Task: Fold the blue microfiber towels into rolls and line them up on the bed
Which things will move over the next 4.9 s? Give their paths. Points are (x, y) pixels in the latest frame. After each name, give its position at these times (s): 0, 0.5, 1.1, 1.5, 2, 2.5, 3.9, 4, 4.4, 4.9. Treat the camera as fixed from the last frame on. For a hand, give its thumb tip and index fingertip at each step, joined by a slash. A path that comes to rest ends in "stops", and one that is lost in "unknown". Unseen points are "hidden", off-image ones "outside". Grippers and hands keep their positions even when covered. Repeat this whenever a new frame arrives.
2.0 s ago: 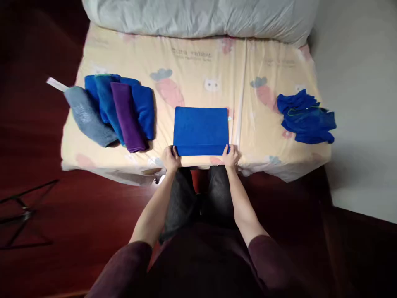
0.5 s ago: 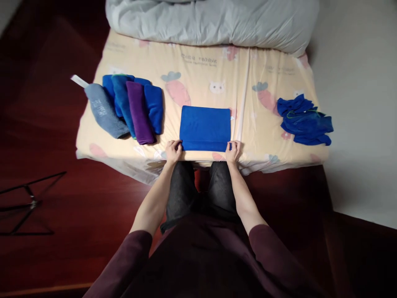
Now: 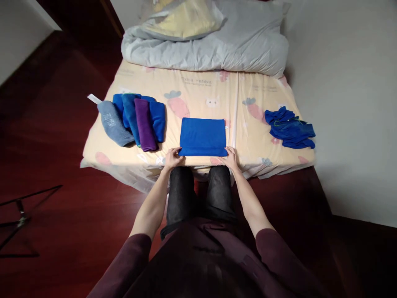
left hand: (182, 156)/(182, 149) (180, 152)/(181, 147) (179, 152)/(182, 147) (179, 152)/(181, 147) (178, 147)/(179, 150) (177, 147)/(177, 154) (178, 149)/(180, 148) (179, 150)/(182, 147) (186, 155)/(183, 144) (180, 152)/(186, 149)
right hand: (219, 156)/(223, 147) (226, 154)/(224, 147) (228, 153)/(224, 147) (228, 154)/(223, 147) (225, 148)/(226, 153) (225, 148)/(227, 154) (225, 151)/(221, 147) (225, 151)/(220, 147) (221, 155)/(221, 146) (226, 154)/(219, 149)

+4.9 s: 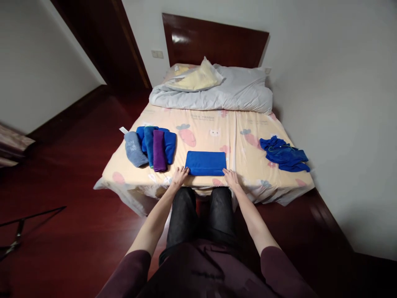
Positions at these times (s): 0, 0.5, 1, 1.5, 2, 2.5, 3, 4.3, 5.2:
blue microfiber towel: (206, 164) (205, 172) (206, 171) (205, 173) (204, 173) (205, 173) (205, 172) (204, 173) (204, 176)
left hand: (186, 173)/(191, 170) (183, 183)/(187, 179) (185, 175)/(184, 176) (185, 174)/(183, 176) (184, 175)/(182, 176) (184, 176)/(183, 172) (186, 183)/(191, 174) (186, 174)/(184, 175) (183, 171)/(182, 172)
right hand: (227, 175)/(221, 171) (226, 182)/(221, 179) (225, 177)/(224, 175) (223, 175)/(226, 178) (222, 175)/(226, 178) (223, 176)/(224, 173) (221, 183)/(216, 176) (223, 176)/(224, 174) (222, 176)/(225, 173)

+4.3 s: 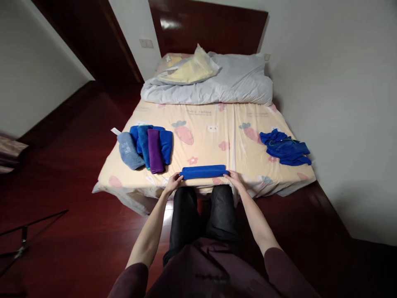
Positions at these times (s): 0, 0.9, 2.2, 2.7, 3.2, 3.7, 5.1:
blue microfiber towel: (203, 172) (204, 175) (206, 168) (173, 155) (133, 149) (135, 154) (137, 150)
left hand: (184, 175)/(183, 175) (181, 171)/(181, 172) (197, 159)/(194, 159) (173, 158)/(167, 154) (120, 155)/(113, 143) (141, 172)/(133, 166) (147, 169)/(132, 162)
right hand: (223, 174)/(224, 172) (222, 174)/(225, 171) (220, 176)/(220, 170) (160, 171)/(166, 161) (112, 166)/(125, 159) (107, 160)/(120, 155) (107, 159)/(122, 144)

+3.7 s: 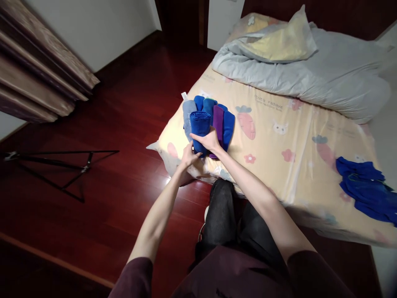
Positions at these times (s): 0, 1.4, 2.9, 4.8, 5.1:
blue microfiber towel: (200, 132) (201, 127) (211, 132) stops
blue microfiber towel: hidden hidden (384, 201) (232, 232) (203, 219)
left hand: (203, 154)/(197, 145) (205, 151)/(195, 138) (241, 216)/(238, 215) unknown
right hand: (188, 134)/(196, 131) (188, 132)/(200, 118) (363, 203)/(366, 199) (278, 268)/(279, 261) (280, 271)/(280, 267)

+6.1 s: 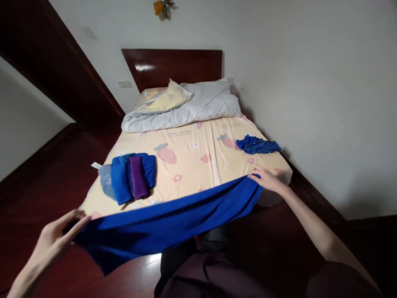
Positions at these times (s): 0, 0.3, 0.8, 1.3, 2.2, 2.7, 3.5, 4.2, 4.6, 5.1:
blue microfiber towel: (177, 219) (197, 177) (205, 196) (206, 186) (200, 167) (201, 173) (200, 182) stops
left hand: (87, 216)/(87, 228) (107, 190)/(110, 188) (87, 215)/(97, 213) (134, 181)/(135, 182) (159, 193)/(161, 192) (156, 202)/(160, 199) (183, 183)/(182, 176) (183, 182)/(182, 176) (172, 186)/(169, 180) (193, 184)/(195, 176)
right hand: (248, 175)/(248, 179) (266, 160)/(262, 160) (269, 172)/(269, 173) (251, 154)/(256, 157) (241, 170)/(240, 170) (247, 177)/(245, 178) (184, 182)/(181, 176) (234, 169)/(232, 165) (238, 169)/(238, 164) (238, 170)/(238, 164)

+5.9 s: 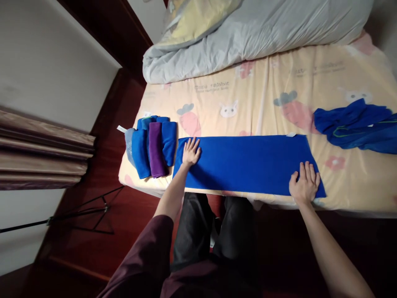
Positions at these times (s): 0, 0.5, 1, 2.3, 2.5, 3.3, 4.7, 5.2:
blue microfiber towel: (246, 165) (246, 165) (246, 165) (246, 165) (246, 165) (246, 165) (246, 165) (235, 164)
left hand: (199, 149)/(199, 140) (193, 164)/(192, 154) (191, 167)/(189, 156) (192, 167)/(189, 156) (192, 167)/(189, 156) (197, 212)/(196, 201) (236, 146)/(238, 140) (239, 137)/(239, 135)
right hand: (296, 174)/(301, 162) (296, 174)/(301, 162) (242, 169)/(238, 156) (292, 161)/(302, 150) (299, 173)/(308, 161) (235, 229)/(233, 225) (236, 192)/(234, 192) (235, 193)/(233, 191)

